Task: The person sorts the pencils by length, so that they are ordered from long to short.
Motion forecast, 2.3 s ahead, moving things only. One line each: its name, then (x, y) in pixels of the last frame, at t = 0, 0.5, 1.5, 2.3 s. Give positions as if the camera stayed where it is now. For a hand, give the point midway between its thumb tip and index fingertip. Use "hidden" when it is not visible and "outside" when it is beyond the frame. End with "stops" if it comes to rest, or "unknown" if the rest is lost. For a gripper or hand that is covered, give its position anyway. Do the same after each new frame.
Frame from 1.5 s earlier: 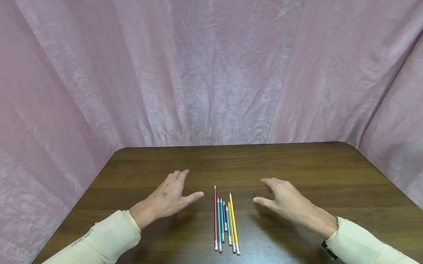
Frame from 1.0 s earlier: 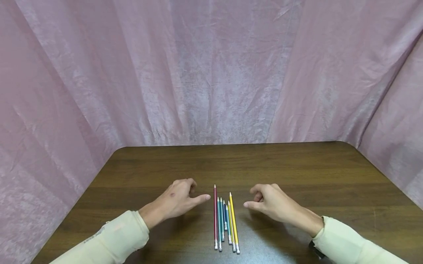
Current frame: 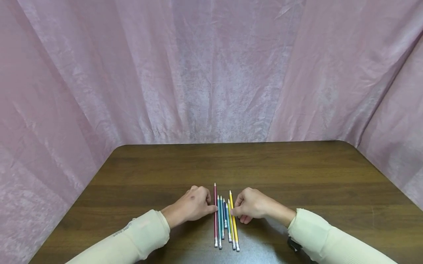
red pencil: (215, 215) (213, 215) (205, 202) (198, 177)
long yellow pencil: (234, 221) (235, 218) (236, 204) (228, 181)
left hand: (211, 208) (209, 209) (206, 197) (198, 173)
right hand: (232, 213) (233, 212) (233, 200) (226, 179)

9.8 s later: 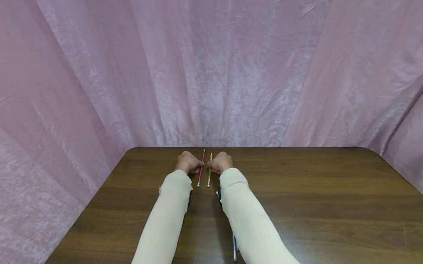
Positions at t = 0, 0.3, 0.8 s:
right hand: (209, 167) (209, 164) (216, 158)

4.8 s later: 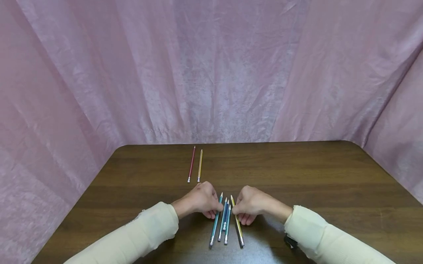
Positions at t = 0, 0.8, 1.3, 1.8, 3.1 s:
long teal pencil: (216, 219) (212, 194) (211, 184) (209, 174) (210, 166)
yellow striped pencil: (237, 221) (239, 199) (236, 192) (237, 191) (249, 197)
left hand: (218, 209) (212, 185) (210, 176) (209, 167) (208, 161)
right hand: (234, 213) (236, 193) (233, 186) (233, 185) (243, 192)

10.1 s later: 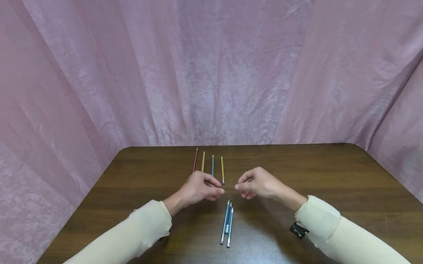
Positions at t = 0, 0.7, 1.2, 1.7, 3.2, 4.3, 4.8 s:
medium teal pencil: (225, 222) (225, 222) (225, 222) (221, 221) (221, 198) (237, 174) (239, 168)
short teal pencil: (231, 227) (231, 227) (230, 227) (230, 224) (248, 200) (265, 192) (269, 193)
left hand: (221, 190) (223, 210) (224, 215) (217, 214) (221, 194) (235, 171) (237, 166)
right hand: (234, 188) (234, 214) (231, 219) (232, 217) (244, 195) (261, 187) (264, 189)

